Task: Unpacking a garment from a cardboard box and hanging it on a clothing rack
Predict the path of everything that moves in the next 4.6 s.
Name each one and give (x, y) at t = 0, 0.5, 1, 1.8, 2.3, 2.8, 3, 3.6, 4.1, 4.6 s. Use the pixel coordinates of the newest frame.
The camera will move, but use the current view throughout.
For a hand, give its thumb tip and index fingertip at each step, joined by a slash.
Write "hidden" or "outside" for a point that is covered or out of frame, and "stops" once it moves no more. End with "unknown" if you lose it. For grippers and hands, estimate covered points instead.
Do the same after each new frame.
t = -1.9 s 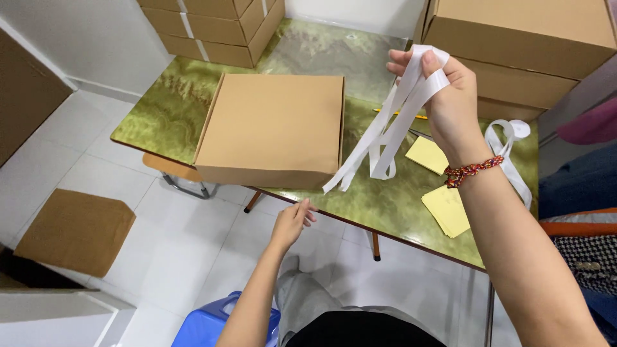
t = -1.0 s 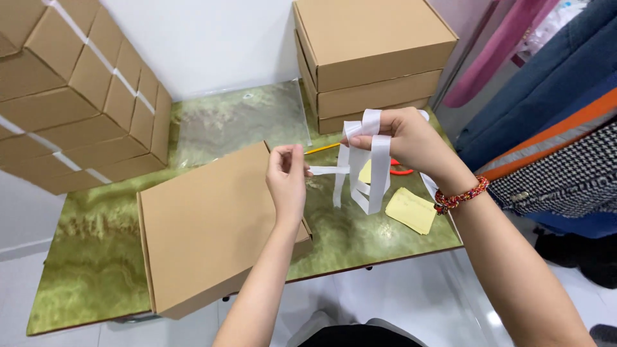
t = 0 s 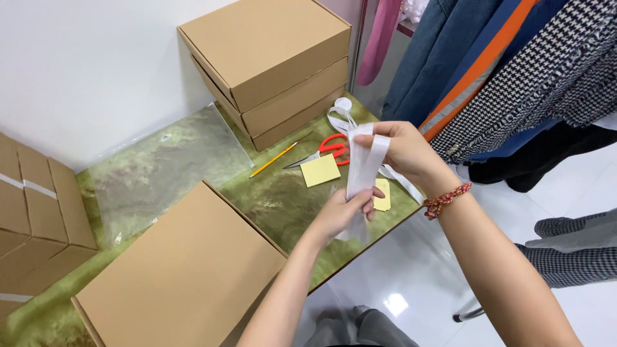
white ribbon strip: (362, 173) (362, 211) (346, 213) (356, 184) (386, 171) (411, 131) (403, 143) (372, 139) stops
left hand: (372, 191)/(382, 194) (378, 201)/(387, 206) (363, 199)/(364, 212) (367, 173)/(369, 187) (398, 162)/(403, 163) (373, 158)/(375, 163) (370, 164)/(367, 162) (364, 142)/(349, 139) (360, 146)/(344, 147) (357, 160)/(353, 161)
right hand: (355, 142)/(352, 136) (382, 201)/(356, 221) (346, 197)/(345, 198) (400, 148)/(359, 165) (386, 155)/(396, 167) (395, 116)/(403, 126) (379, 123)/(382, 131) (366, 138)/(351, 135) (355, 143)/(351, 143) (355, 138)/(346, 127)

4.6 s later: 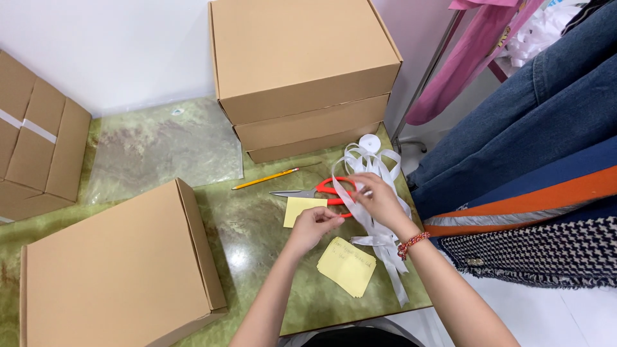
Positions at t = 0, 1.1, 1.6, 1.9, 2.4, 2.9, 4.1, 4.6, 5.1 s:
brown cardboard box: (118, 265) (118, 265) (118, 265) (118, 265) (118, 265) (118, 265) (92, 306) (29, 329) outside
left hand: (343, 221)/(339, 220) (372, 236)/(367, 229) (400, 266)/(402, 257) (418, 284)/(420, 266) (415, 282)/(420, 265) (403, 265)/(408, 245) outside outside outside
right hand: (352, 195)/(346, 178) (376, 230)/(375, 233) (430, 266)/(431, 265) (429, 267)/(429, 265) (424, 262)/(432, 264) (411, 243)/(414, 241) (151, 273)/(176, 267) (116, 271)/(138, 262) (71, 268)/(105, 257)

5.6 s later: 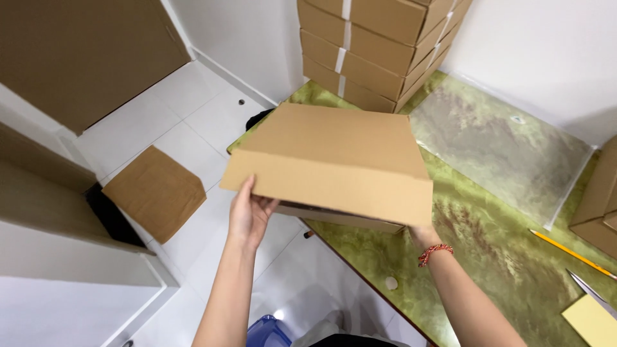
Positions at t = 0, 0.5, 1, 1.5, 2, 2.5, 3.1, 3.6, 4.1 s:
brown cardboard box: (333, 169) (343, 144) (337, 141) (326, 138) stops
clear plastic zip bag: hidden (340, 196) (340, 196) (336, 208) (333, 200) (336, 186) (363, 270) outside outside
lavender shorts: hidden (339, 188) (339, 188) (337, 201) (335, 195) (335, 186) (359, 244) (378, 318) outside
left hand: (250, 174)/(259, 176) (279, 60)/(288, 52) (323, 91)/(318, 92) (305, 209)/(293, 200) (283, 171)/(274, 175) (268, 156)/(278, 144) (265, 205)/(276, 174) (291, 292)/(306, 268) outside/(309, 334)
right hand: (400, 193)/(401, 191) (408, 212)/(409, 193) (406, 214)/(410, 195) (380, 239)/(384, 205) (376, 207)/(389, 183) (419, 163)/(415, 151) (473, 172)/(442, 163) (517, 244)/(464, 230) (469, 303)/(461, 290)

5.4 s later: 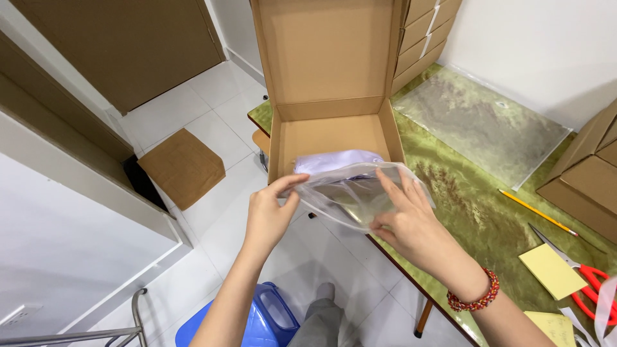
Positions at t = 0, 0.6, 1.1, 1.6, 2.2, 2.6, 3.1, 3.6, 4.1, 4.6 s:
clear plastic zip bag: (357, 193) (367, 185) (356, 187) (361, 196) (376, 153) (375, 158) (346, 162) (317, 165) (333, 160) (339, 165)
lavender shorts: (337, 164) (338, 164) (331, 153) (334, 154) (311, 121) (311, 129) (322, 141) (366, 166) (431, 187) (483, 197)
left hand: (291, 195)/(308, 176) (316, 185)/(323, 171) (249, 151)/(260, 147) (262, 136)/(273, 136) (283, 106)/(284, 109) (289, 116)/(289, 119) (257, 112)/(256, 115) (242, 129)/(242, 130) (258, 132)/(257, 134) (283, 138)/(275, 123)
right hand: (377, 234)/(375, 229) (321, 184)/(317, 173) (314, 165)/(302, 153) (316, 162)/(313, 148) (344, 112)/(338, 112) (321, 110)/(326, 119) (324, 129)/(328, 124) (365, 151)/(365, 146) (438, 184)/(441, 171) (497, 193)/(504, 185)

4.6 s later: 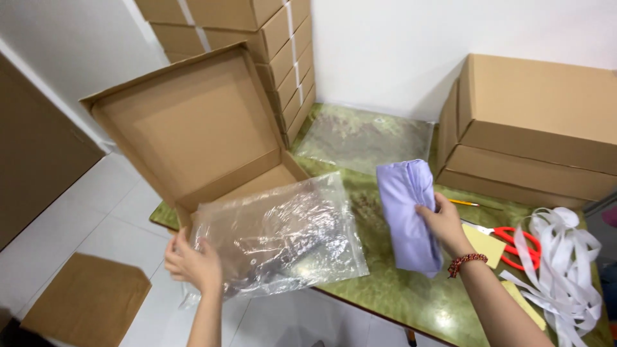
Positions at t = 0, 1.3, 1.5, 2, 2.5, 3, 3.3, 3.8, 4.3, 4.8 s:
lavender shorts: (410, 216) outside outside outside outside outside hidden hidden outside outside
left hand: (202, 243)/(186, 231) outside outside unknown
right hand: (417, 208)/(419, 198) outside outside outside unknown

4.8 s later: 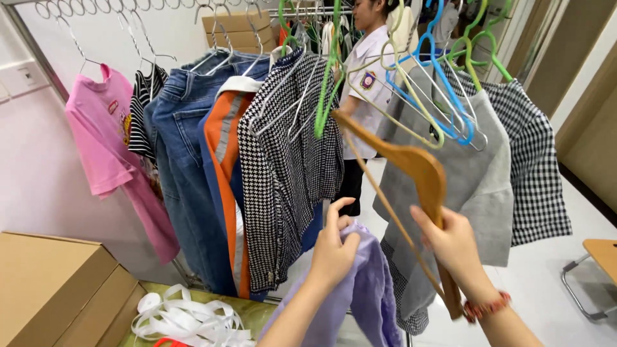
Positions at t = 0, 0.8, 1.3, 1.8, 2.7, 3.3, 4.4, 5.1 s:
lavender shorts: (352, 289) (376, 319) (347, 318) (307, 338) (366, 333) (388, 343) (399, 318) (313, 251)
wooden hanger: (416, 178) (571, 274) (447, 266) (404, 287) (436, 289) (443, 287) (382, 223) (333, 133)
left hand: (352, 239)/(352, 202) (384, 254)/(393, 243) (351, 246)/(363, 235) (278, 232)/(282, 230) (260, 220)/(267, 219) (272, 228)/(281, 229) (335, 224)/(342, 207) (293, 206)/(290, 190)
right hand: (410, 210)/(422, 237) (601, 295)/(567, 286) (490, 298)/(433, 279) (440, 291)/(406, 303) (461, 296)/(447, 300) (463, 290)/(466, 317) outside/(445, 339) (319, 211)/(320, 195)

